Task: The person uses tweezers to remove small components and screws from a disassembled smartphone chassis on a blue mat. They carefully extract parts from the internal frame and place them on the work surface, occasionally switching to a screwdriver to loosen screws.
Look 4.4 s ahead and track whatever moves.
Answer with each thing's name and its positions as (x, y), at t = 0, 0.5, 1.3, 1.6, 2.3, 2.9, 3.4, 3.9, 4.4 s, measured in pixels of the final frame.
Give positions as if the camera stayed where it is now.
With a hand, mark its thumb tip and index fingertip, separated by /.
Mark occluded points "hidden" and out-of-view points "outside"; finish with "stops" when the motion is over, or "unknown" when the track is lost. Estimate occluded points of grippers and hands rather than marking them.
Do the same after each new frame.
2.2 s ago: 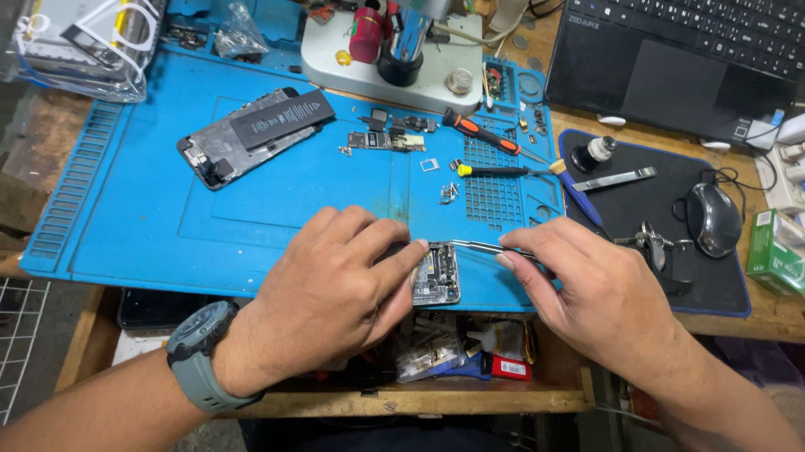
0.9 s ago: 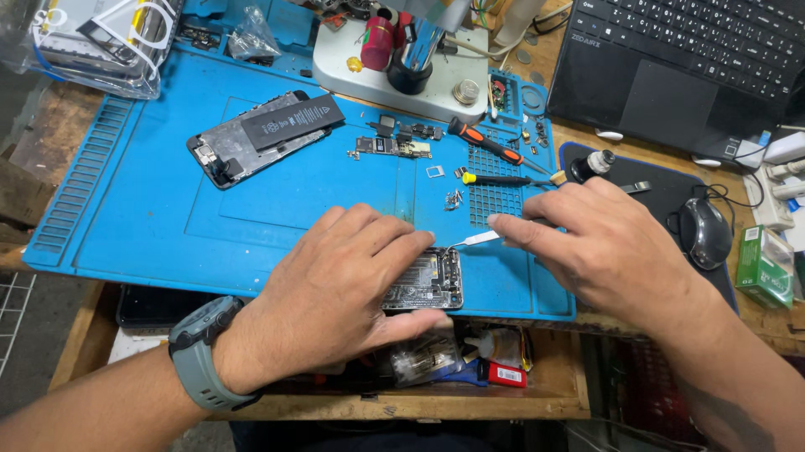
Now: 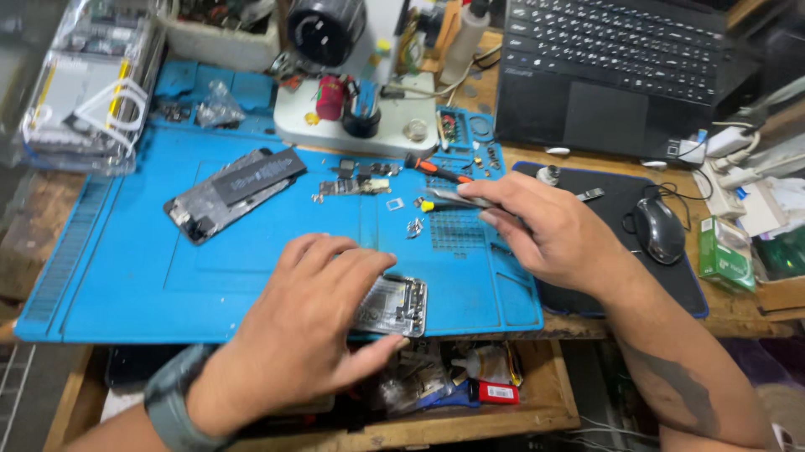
curved metal tweezers: (481, 203) (482, 194) (521, 192) (507, 204) (499, 215) (509, 250) (484, 278) (476, 295) (473, 301)
open silver smartphone chassis: (374, 304) (395, 305) (391, 286) (391, 286) (375, 288) (423, 304) stops
left hand: (400, 343)/(388, 256) (435, 343)/(397, 260) outside/(520, 434) (424, 437)/(457, 425) (391, 336)/(346, 285) (392, 311)/(380, 243) (392, 310)/(390, 229) (390, 312)/(385, 230) (389, 292)/(386, 233)
right hand: (488, 219)/(463, 188) (491, 225)/(459, 198) (509, 209)/(505, 201) (500, 223)/(484, 181) (487, 231)/(467, 199) (489, 258)/(459, 252) (460, 295)/(448, 281) (458, 339)/(442, 295) (452, 340)/(441, 295)

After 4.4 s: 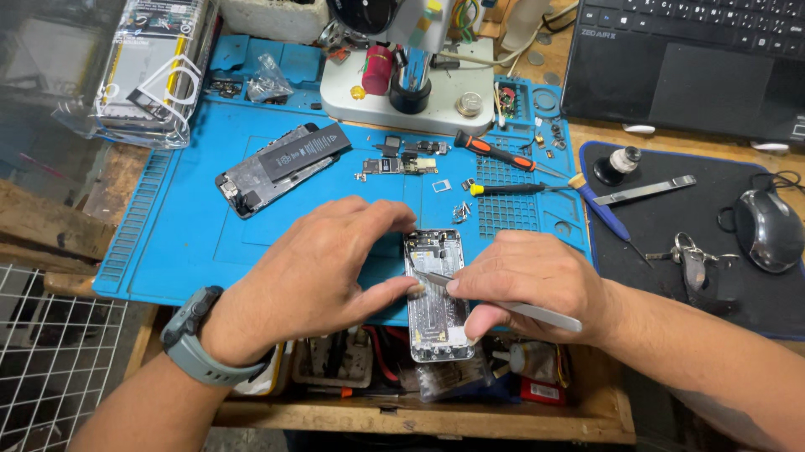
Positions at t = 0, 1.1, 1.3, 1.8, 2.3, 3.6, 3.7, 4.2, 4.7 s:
curved metal tweezers: (496, 300) (500, 288) (497, 286) (475, 311) (472, 306) (461, 326) (459, 328) (470, 312) (464, 321)
left hand: (409, 287)/(407, 226) (396, 282)/(396, 269) (394, 279)/(390, 270) (393, 279)/(388, 268) (392, 278)/(387, 267) (391, 284)/(387, 275) (391, 285)/(387, 276) (393, 274)/(393, 251) (398, 274)/(409, 231)
right hand: (471, 340)/(461, 292) (465, 325)/(461, 280) (462, 321)/(458, 276) (447, 338)/(443, 285) (447, 332)/(439, 284) (429, 331)/(436, 293) (428, 331)/(435, 296) (437, 333)/(440, 290) (431, 326)/(440, 286)

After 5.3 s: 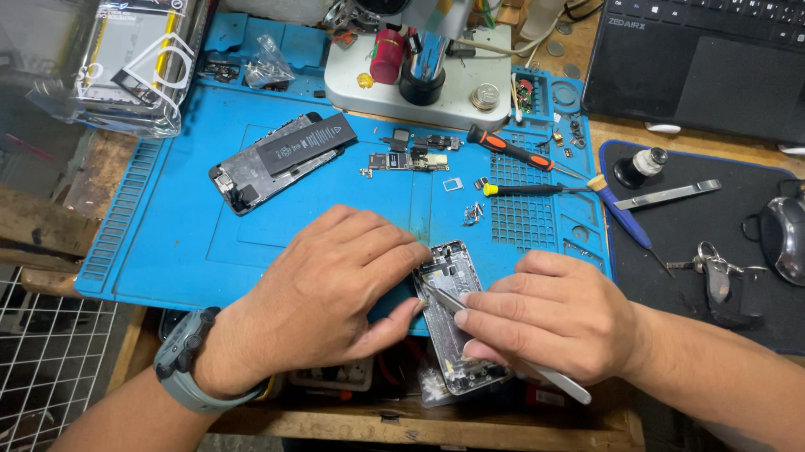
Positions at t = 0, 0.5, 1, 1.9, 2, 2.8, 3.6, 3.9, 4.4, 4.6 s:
curved metal tweezers: (497, 335) (543, 314) (503, 269) (496, 269) (495, 276) (495, 280) (496, 294) (499, 275) (561, 283) (564, 271)
open silver smartphone chassis: (457, 319) (459, 313) (451, 312) (440, 317) (440, 318) (444, 317) (445, 317) (445, 318) (448, 315) (450, 323)
left hand: (416, 310)/(421, 254) (415, 313)/(414, 262) (473, 407)/(418, 259) (459, 418)/(413, 259) (459, 419)/(412, 260) (462, 419)/(413, 264) (461, 417)/(413, 265) (460, 418)/(413, 268) (448, 418)/(414, 252) (438, 421)/(413, 243)
right hand: (462, 345)/(465, 315) (518, 342)/(499, 308) (476, 287)/(465, 258) (490, 277)/(444, 259) (497, 272)/(446, 258) (464, 273)/(445, 252) (450, 292)/(448, 265) (458, 262)/(460, 247) (546, 333)/(511, 249) (569, 327)/(535, 256)

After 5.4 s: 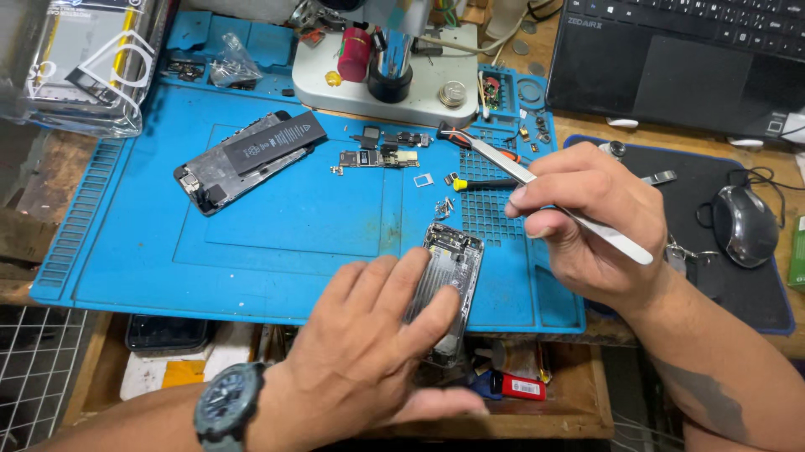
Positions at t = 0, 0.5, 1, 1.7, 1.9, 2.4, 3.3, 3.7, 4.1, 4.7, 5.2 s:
curved metal tweezers: (547, 193) (550, 189) (556, 217) (526, 231) (522, 231) (514, 206) (508, 212) (504, 199) (503, 198) (495, 196) (491, 197)
open silver smartphone chassis: (445, 293) (426, 277) (393, 279) (395, 279) (394, 279) (394, 279) (387, 273) (389, 275) (387, 277) stops
left hand: (474, 390)/(447, 283) (423, 334)/(395, 255) (422, 336)/(400, 231) (420, 321)/(410, 253) (421, 319)/(408, 252) (417, 324)/(408, 240) (402, 319)/(417, 267) (405, 321)/(421, 258) (405, 324)/(418, 262) stops
right hand: (519, 219)/(526, 193) (539, 216)/(525, 187) (547, 232)/(523, 224) (511, 252)/(497, 236) (507, 252)/(493, 239) (511, 205)/(499, 220) (502, 218)/(489, 227) (506, 190)/(491, 216) (505, 188)/(493, 214) (495, 178)/(482, 213) (491, 177)/(480, 212)

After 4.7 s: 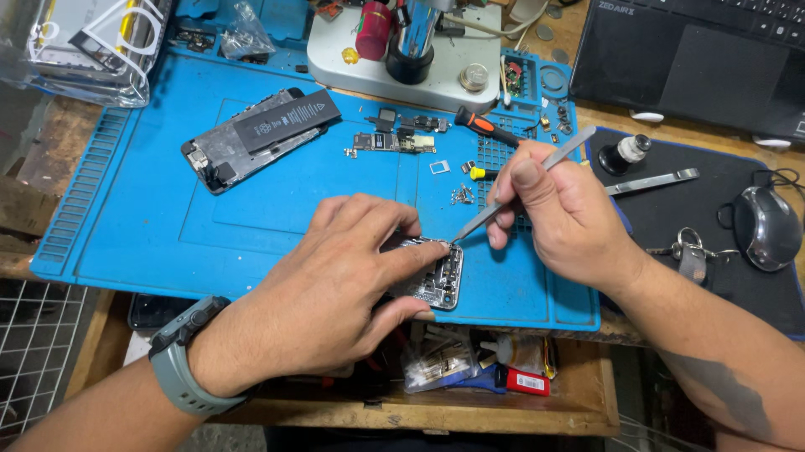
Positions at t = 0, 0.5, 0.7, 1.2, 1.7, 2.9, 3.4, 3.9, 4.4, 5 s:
curved metal tweezers: (522, 185) (517, 186) (514, 184) (508, 180) (506, 182) (499, 179) (493, 180) (495, 182) stops
left hand: (424, 315)/(442, 252) (424, 315)/(443, 252) (424, 315)/(443, 251) (423, 315)/(440, 252) (421, 314)/(438, 251) (420, 315)/(437, 251) (415, 315)/(434, 253) (416, 316)/(433, 255) (420, 313)/(421, 264) (422, 316)/(418, 272)
right hand: (525, 166)/(505, 202) (520, 165)/(503, 202) (518, 157)/(502, 198) (511, 157)/(496, 197) (508, 163)/(493, 201) (499, 153)/(488, 194) (493, 154)/(483, 196) (496, 153)/(484, 194) (506, 158)/(492, 200) (500, 156)/(487, 200)

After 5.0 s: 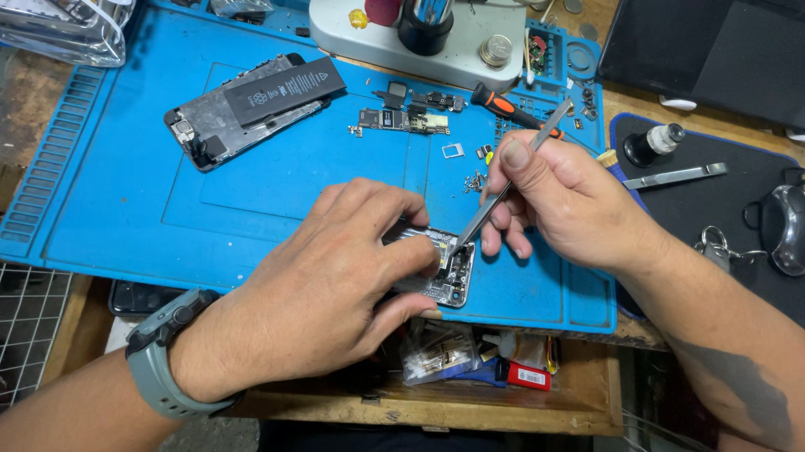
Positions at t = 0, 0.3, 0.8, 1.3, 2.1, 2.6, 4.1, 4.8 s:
curved metal tweezers: (512, 176) (516, 177) (506, 173) (490, 165) (492, 162) (483, 164) (519, 145) (629, 242)
open silver smartphone chassis: (419, 260) (415, 259) (414, 261) (413, 259) (422, 258) (424, 262) (419, 264) (441, 264)
left hand: (428, 313)/(426, 266) (427, 312)/(428, 273) (427, 315)/(441, 270) (427, 313)/(445, 261) (433, 311)/(450, 257) (435, 315)/(439, 275) (432, 306)/(421, 244) (446, 266)/(470, 219)
right hand: (516, 145)/(498, 192) (522, 153)/(502, 196) (512, 143)/(498, 192) (484, 140)/(472, 190) (486, 138)/(475, 188) (471, 136)/(471, 189) (543, 95)/(509, 149) (637, 281)/(635, 254)

